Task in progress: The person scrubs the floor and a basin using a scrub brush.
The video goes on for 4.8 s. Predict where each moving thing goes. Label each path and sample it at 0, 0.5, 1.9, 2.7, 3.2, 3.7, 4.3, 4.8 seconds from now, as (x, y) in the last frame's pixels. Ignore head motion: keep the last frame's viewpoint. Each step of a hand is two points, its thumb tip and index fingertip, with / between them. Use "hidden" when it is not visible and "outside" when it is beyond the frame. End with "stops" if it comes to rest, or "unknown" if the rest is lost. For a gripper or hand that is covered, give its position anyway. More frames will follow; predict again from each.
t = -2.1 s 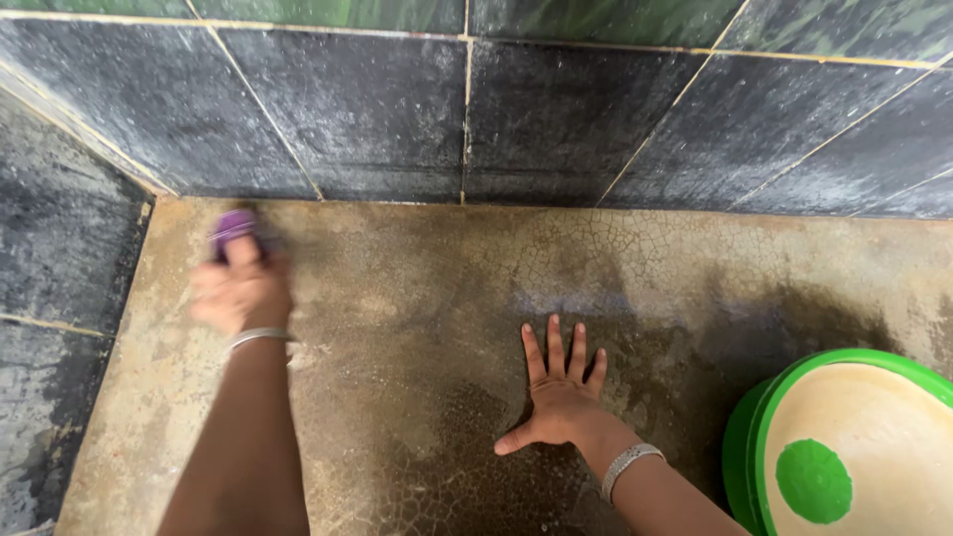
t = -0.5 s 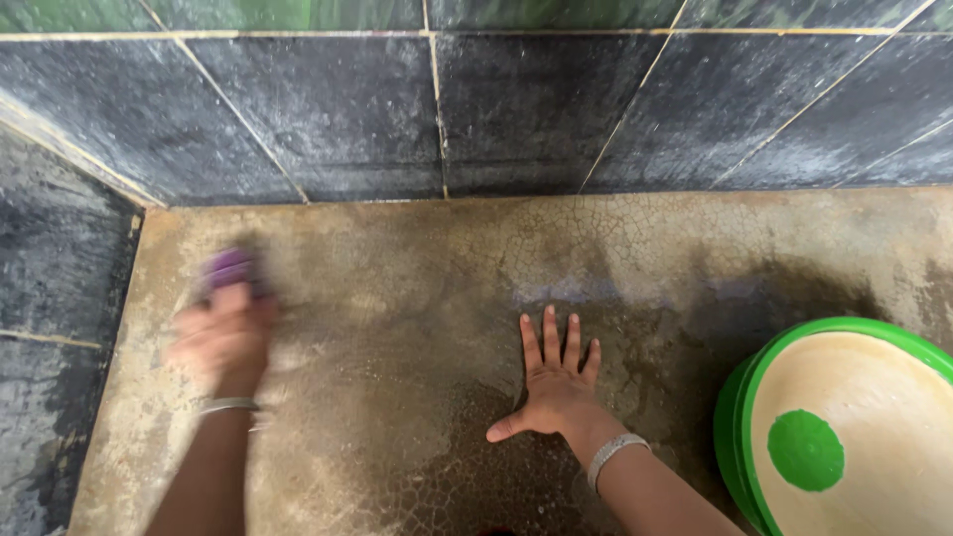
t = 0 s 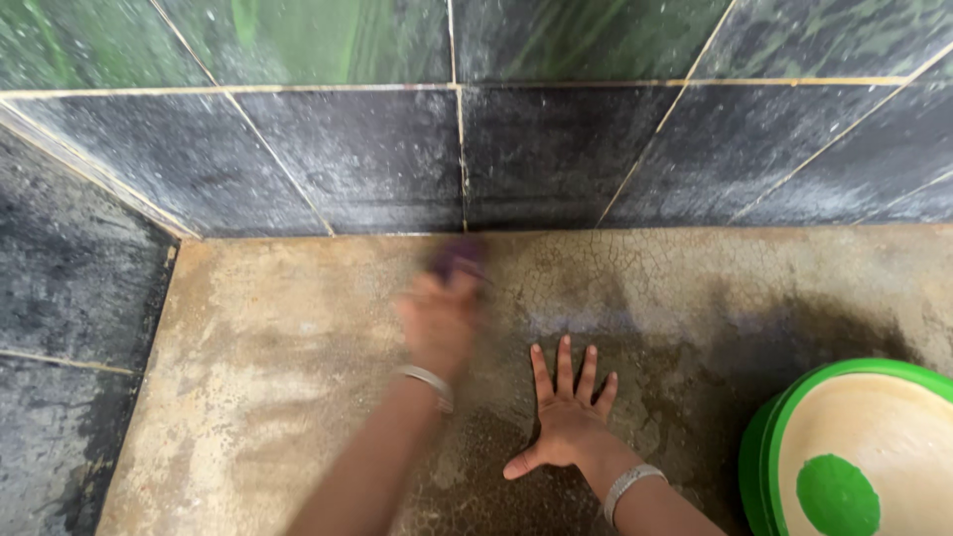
purple scrub brush: (460, 264) (312, 264) (624, 291) (677, 263) (531, 252) (734, 248) (655, 289) (526, 450)
left hand: (468, 315)/(455, 284) (340, 286)/(287, 298) (525, 420)/(530, 319) (515, 359)/(520, 263) (511, 355)/(490, 257) (516, 353)/(495, 256) (516, 347)/(502, 270) (519, 348)/(507, 279)
right hand: (503, 471)/(538, 348) (507, 476)/(544, 354) (630, 326)/(663, 285) (669, 304)/(693, 274) (520, 275)/(524, 235) (696, 268)/(729, 253) (647, 320)/(669, 312) (539, 473)/(553, 427)

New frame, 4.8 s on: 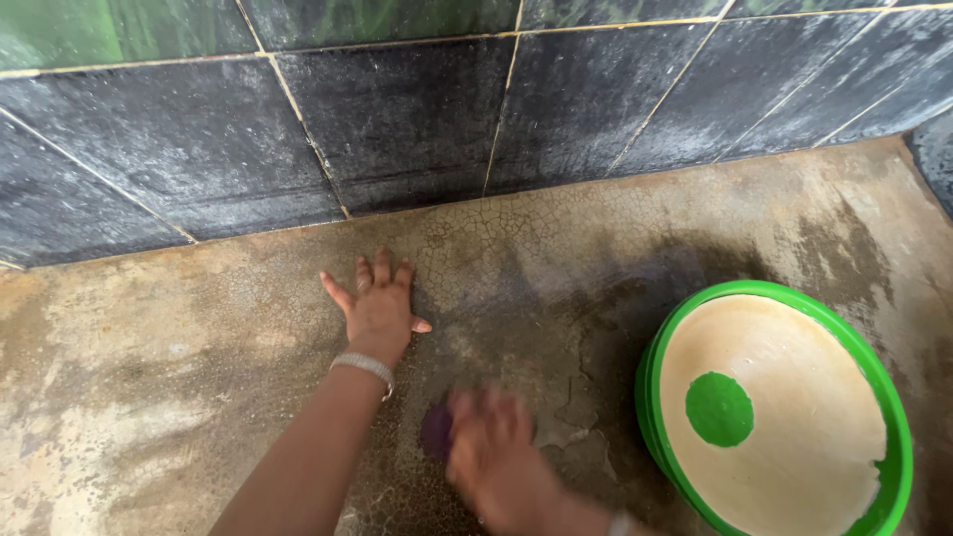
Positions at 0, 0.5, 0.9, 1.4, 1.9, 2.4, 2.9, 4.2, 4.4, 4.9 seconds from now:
purple scrub brush: (444, 429) (596, 280) outside (506, 398) (546, 304) outside (524, 294) (567, 394) (539, 407) (592, 384)
left hand: (426, 328)/(405, 260) (448, 370)/(441, 333) (460, 398)/(455, 351) (449, 446)/(439, 354) (405, 438)/(426, 349) (376, 371)/(409, 345) (375, 364)/(412, 343) (488, 462)/(518, 417) (480, 469)/(508, 425) (492, 494)/(536, 423)
right hand: (459, 449)/(469, 400) (582, 319)/(602, 286) outside/(486, 505) (523, 435)/(528, 384) (542, 340)/(557, 296) outside/(384, 507) (535, 337)/(542, 275) (580, 433)/(583, 376) (563, 457)/(565, 392) (583, 427)/(597, 358)

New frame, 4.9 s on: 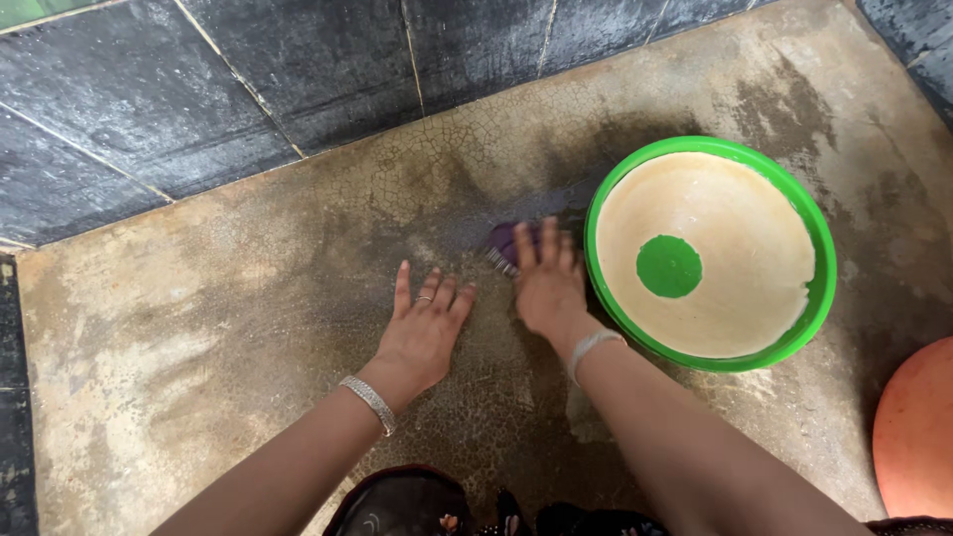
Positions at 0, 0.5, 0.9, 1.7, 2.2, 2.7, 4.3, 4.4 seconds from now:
purple scrub brush: (515, 247) (429, 397) (327, 388) (378, 396) (165, 482) (201, 523) (300, 436) (238, 412)
left hand: (439, 340)/(467, 281) (434, 428)/(439, 346) (334, 424)/(301, 372) (395, 421)/(388, 379) (197, 478)/(155, 500) outside/(198, 517) (318, 440)/(311, 407) (271, 434)/(247, 391)
right hand: (512, 283)/(516, 225) (453, 410)/(424, 364) (481, 417)/(473, 397) (486, 447)/(473, 421) (452, 457)/(442, 433) (463, 464)/(450, 440) (487, 463)/(467, 442) (504, 461)/(486, 437)

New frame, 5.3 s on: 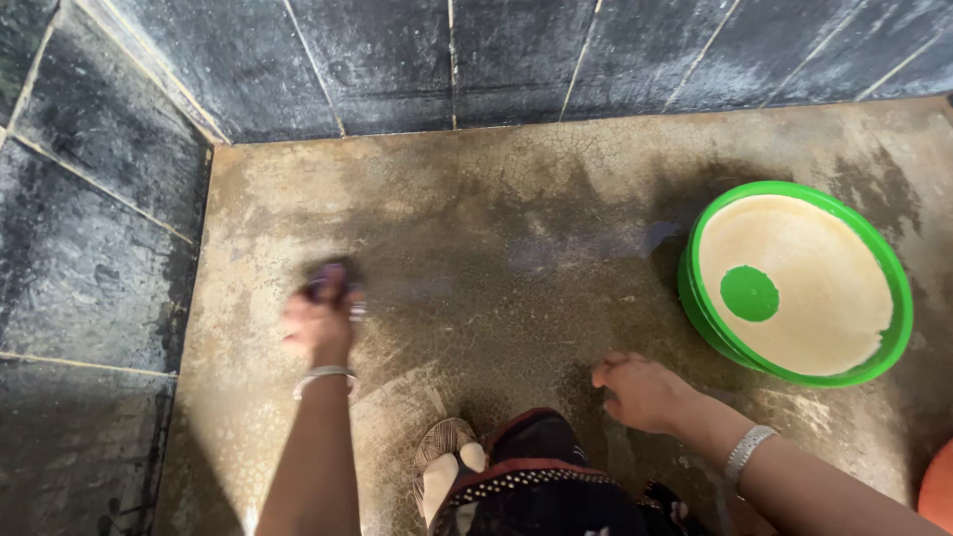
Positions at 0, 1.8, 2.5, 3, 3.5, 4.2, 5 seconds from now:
purple scrub brush: (334, 287) (369, 317) (575, 375) (504, 428) (581, 303) (605, 393) (639, 520)
left hand: (354, 299)/(306, 292) (357, 333)/(341, 332) (556, 408)/(577, 356) (473, 346)/(493, 327) (509, 328)/(554, 306) (581, 382)/(623, 355) (597, 438)/(629, 388)
right hand: (613, 408)/(599, 384) (631, 422)/(612, 361) (600, 383)/(599, 330) (515, 450)/(488, 413) (577, 338)/(574, 289) (608, 413)/(607, 369) outside/(608, 504)

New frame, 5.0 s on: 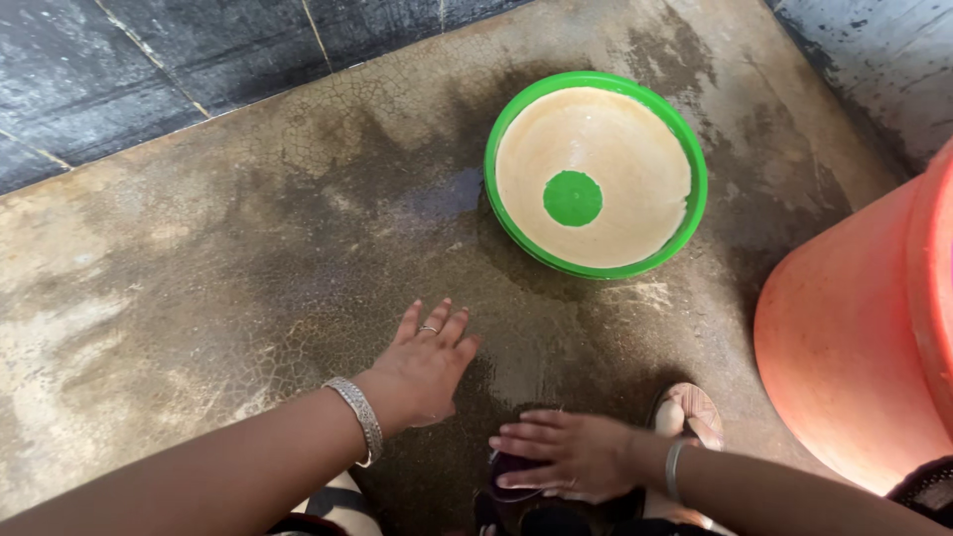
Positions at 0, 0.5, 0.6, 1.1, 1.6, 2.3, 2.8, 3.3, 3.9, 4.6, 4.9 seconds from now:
purple scrub brush: (518, 467) (470, 397) (462, 486) (395, 317) (471, 195) (433, 153) (394, 137) (354, 121) (469, 46) (433, 42) (501, 37)
left hand: (449, 406)/(475, 339) (406, 394)/(440, 334) (389, 387)/(426, 333) (341, 381)/(379, 333) (309, 368)/(336, 309) (294, 277)/(308, 238) (304, 195)/(313, 184) (304, 158)/(317, 118) (332, 158)/(328, 108) (334, 135)/(364, 77) (327, 136)/(361, 82)
right hand: (533, 485)/(486, 464) (491, 449)/(458, 411) (482, 491)/(434, 481) (430, 346)/(385, 325) (459, 222)/(446, 186) (454, 183)/(431, 146) (278, 312)/(260, 303) (349, 149)/(370, 126) (470, 79)/(477, 47) (450, 64)/(425, 44) (510, 64)/(519, 25)

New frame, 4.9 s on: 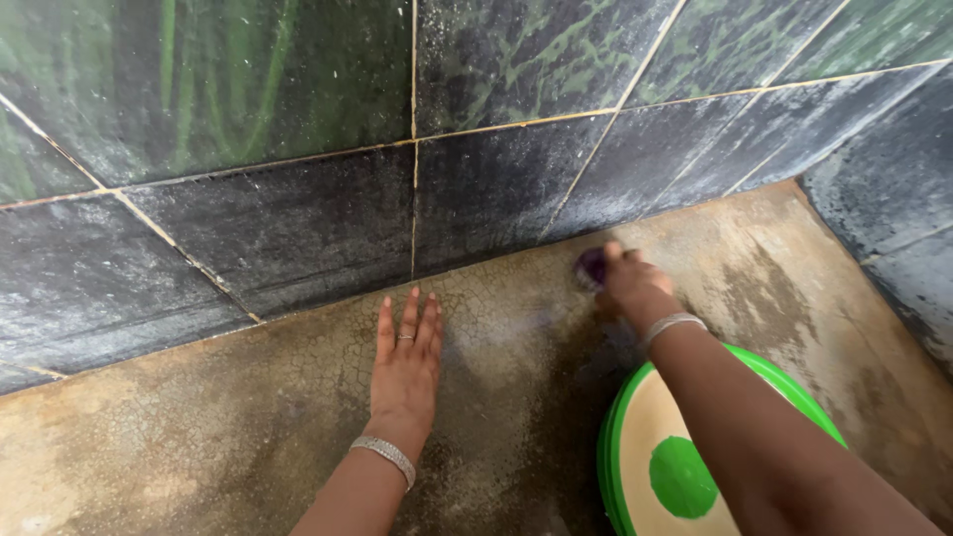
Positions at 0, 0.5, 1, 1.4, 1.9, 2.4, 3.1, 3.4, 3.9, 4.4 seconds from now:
purple scrub brush: (597, 270) (537, 349) (535, 405) (570, 323) (459, 481) (563, 293) (563, 275) (563, 268) (341, 332) (473, 306)
left hand: (388, 378)/(441, 313) (442, 433)/(474, 369) (466, 490)/(492, 379) (466, 493)/(481, 378) (424, 409)/(443, 332) (402, 470)/(400, 368) (352, 369)/(367, 347) (357, 433)/(347, 348) (359, 436)/(319, 312) (357, 438)/(334, 308)
right hand: (608, 303)/(617, 259) (540, 383)/(559, 352) (563, 436)/(559, 399) (576, 361)/(600, 323) (481, 511)/(481, 463) (538, 298)/(580, 286) (329, 481)/(339, 440) (554, 276)/(590, 256) (337, 360)/(321, 302) (498, 333)/(491, 308)

